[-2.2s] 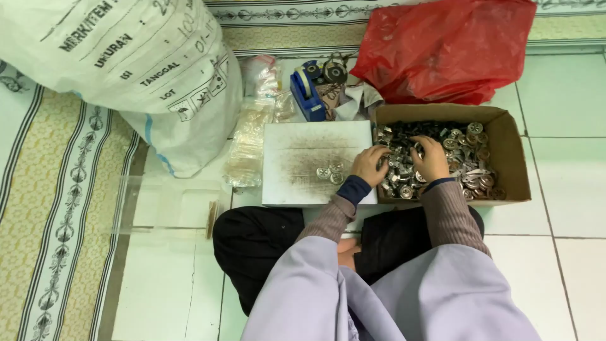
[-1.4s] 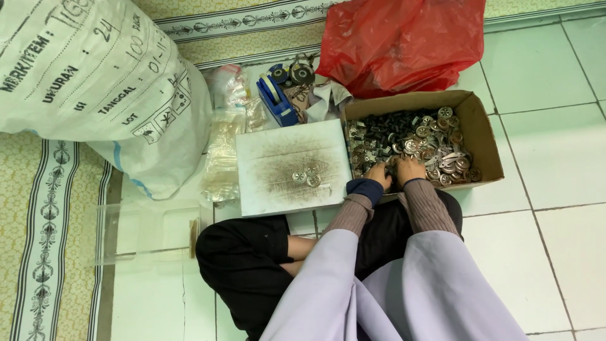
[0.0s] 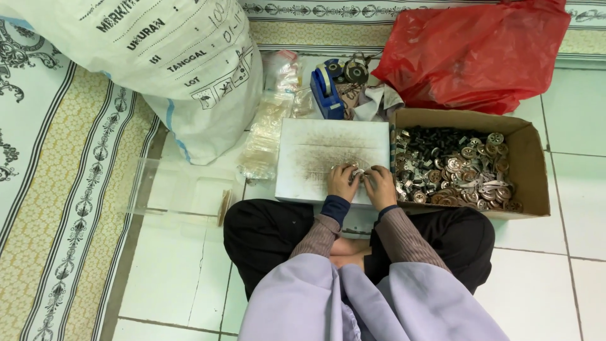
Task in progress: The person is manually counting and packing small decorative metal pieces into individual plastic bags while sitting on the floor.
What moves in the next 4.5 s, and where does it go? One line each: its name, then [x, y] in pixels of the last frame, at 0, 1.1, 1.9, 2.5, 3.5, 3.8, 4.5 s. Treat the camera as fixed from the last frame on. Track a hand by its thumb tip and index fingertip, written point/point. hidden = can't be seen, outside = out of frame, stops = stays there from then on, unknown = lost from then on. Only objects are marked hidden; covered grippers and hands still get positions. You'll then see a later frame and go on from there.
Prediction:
round copper metal piece: hidden hidden [439, 158] [343, 186] [335, 177] stops
left hand: [360, 173]/[356, 169] [422, 180]/[423, 170] [436, 163]/[436, 152] [341, 188]/[334, 179] [438, 182]/[439, 167] [424, 182]/[423, 171] [430, 177]/[426, 168]
right hand: [365, 176]/[366, 173] [441, 170]/[438, 162] [440, 160]/[444, 157] [347, 189]/[351, 183] [438, 185]/[452, 173] [440, 180]/[453, 160] [439, 172]/[449, 160]

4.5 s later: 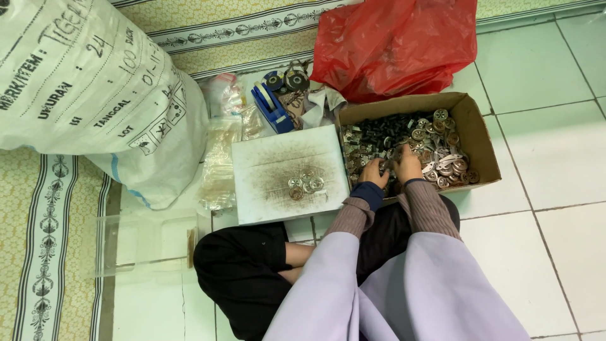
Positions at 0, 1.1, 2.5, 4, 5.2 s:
round silver metal piece: hidden [373, 172] [310, 192] stops
left hand: [388, 168]/[383, 160] [374, 170]/[374, 167] [384, 160]/[385, 153] [332, 193]/[326, 188] [373, 176]/[373, 171]
right hand: [396, 160]/[403, 147] [374, 174]/[376, 175] [393, 163]/[397, 159] [338, 189]/[339, 187] [383, 177]/[382, 165]

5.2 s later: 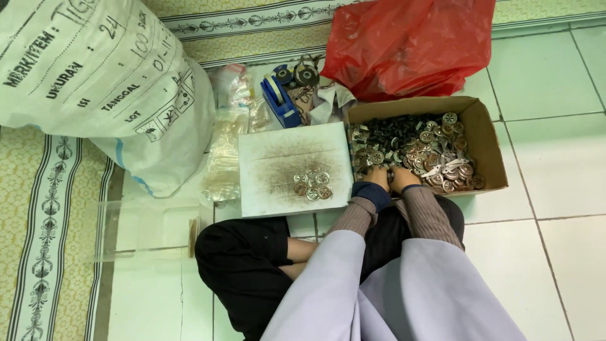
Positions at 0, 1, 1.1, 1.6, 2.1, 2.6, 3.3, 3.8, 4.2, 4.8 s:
round silver metal piece: hidden [352, 182] [332, 188] [304, 194] stops
round silver metal piece: hidden hidden hidden hidden hidden hidden [373, 172] [344, 187] stops
left hand: [383, 182]/[384, 177] [348, 182]/[347, 177] [328, 190]/[325, 185] [307, 193]/[303, 188] [399, 155]/[398, 144] [388, 165]/[384, 151] [376, 173]/[370, 169] [343, 192]/[340, 188] [406, 170]/[401, 159] [408, 175]/[406, 164]
right hand: [391, 182]/[391, 170] [357, 185]/[358, 181] [336, 193]/[337, 191] [318, 192]/[325, 183] [407, 160]/[407, 156] [392, 164]/[394, 154] [378, 174]/[379, 168] [349, 191]/[347, 183] [425, 158]/[427, 153] [417, 172]/[428, 157]

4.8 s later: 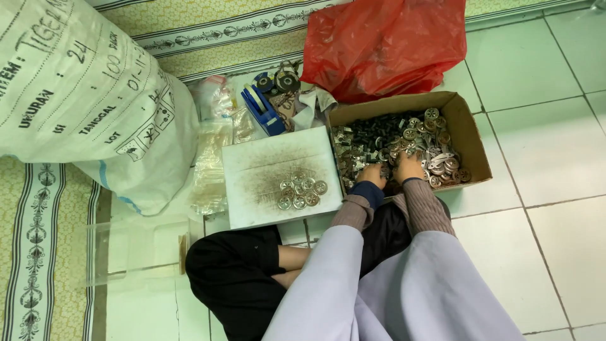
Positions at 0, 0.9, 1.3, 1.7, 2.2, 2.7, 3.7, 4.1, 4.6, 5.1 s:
clear plastic bag: hidden hidden hidden hidden hidden hidden [222, 170] [206, 177] [255, 180] [257, 185]
round silver metal piece: hidden [371, 168] [314, 180] [297, 171] stops
left hand: [383, 176]/[381, 165] [369, 169]/[366, 172] [313, 182]/[307, 179] [304, 192]/[296, 179] [304, 188]/[294, 173] [301, 187]/[294, 169] [227, 199]/[225, 197] [226, 192]/[224, 190] [277, 210]/[274, 200] [283, 209]/[279, 203]
right hand: [394, 171]/[403, 156] [378, 169]/[380, 159] [323, 182]/[325, 175] [307, 193]/[304, 177] [305, 186]/[303, 171] [296, 180]/[298, 163] [247, 189]/[247, 177] [243, 194]/[247, 173] [279, 200]/[281, 183] [288, 203]/[293, 189]

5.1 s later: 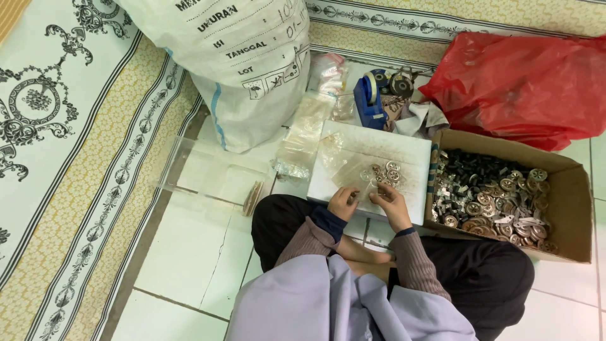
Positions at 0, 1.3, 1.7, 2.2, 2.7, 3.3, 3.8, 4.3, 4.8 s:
clear plastic bag: [345, 166] [338, 169] [339, 168] [336, 168] [338, 169] [341, 169] [363, 163] [345, 146] [352, 167]
left hand: [358, 199]/[358, 191] [352, 186]/[348, 185] [352, 187]/[347, 185] [350, 186]/[347, 185] [350, 185]/[348, 184] [352, 179]/[350, 178] [354, 155]/[354, 153] [337, 138]/[336, 136] [360, 161]/[358, 160]
right hand: [369, 195]/[376, 184] [373, 183]/[372, 171] [361, 183]/[369, 170] [366, 177]/[376, 167] [357, 184]/[356, 173] [367, 171]/[370, 170] [392, 157]/[391, 156] [372, 166]/[370, 152] [365, 190]/[375, 187]

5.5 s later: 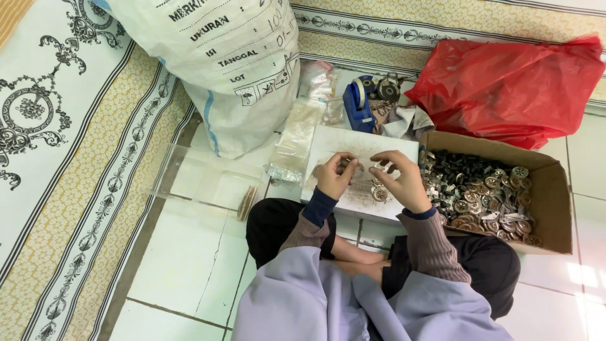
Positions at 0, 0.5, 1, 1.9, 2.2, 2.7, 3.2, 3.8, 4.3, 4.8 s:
clear plastic bag: [356, 172] [329, 147] [329, 147] [374, 159] [332, 159] [338, 156] [356, 159] [350, 159] [340, 161] [351, 172]
round silver metal piece: [377, 168] [377, 168] [377, 168] [377, 168] [377, 168] [371, 175] [384, 145] hidden hidden hidden
left hand: [356, 161]/[355, 159] [319, 125]/[320, 123] [323, 130]/[325, 128] [365, 151]/[365, 150] [303, 132]/[306, 132] [334, 141]/[335, 139] [347, 152]/[348, 152] [340, 146]/[344, 144] [326, 144]/[332, 141] [352, 153]/[354, 150]
right hand: [371, 172]/[372, 159] [374, 186]/[375, 169] [376, 179]/[381, 170] [402, 145]/[406, 138] [379, 169]/[379, 154] [370, 183]/[374, 171] [392, 143]/[382, 138] [392, 144]/[380, 132] [373, 203]/[371, 181] [380, 189]/[384, 182]

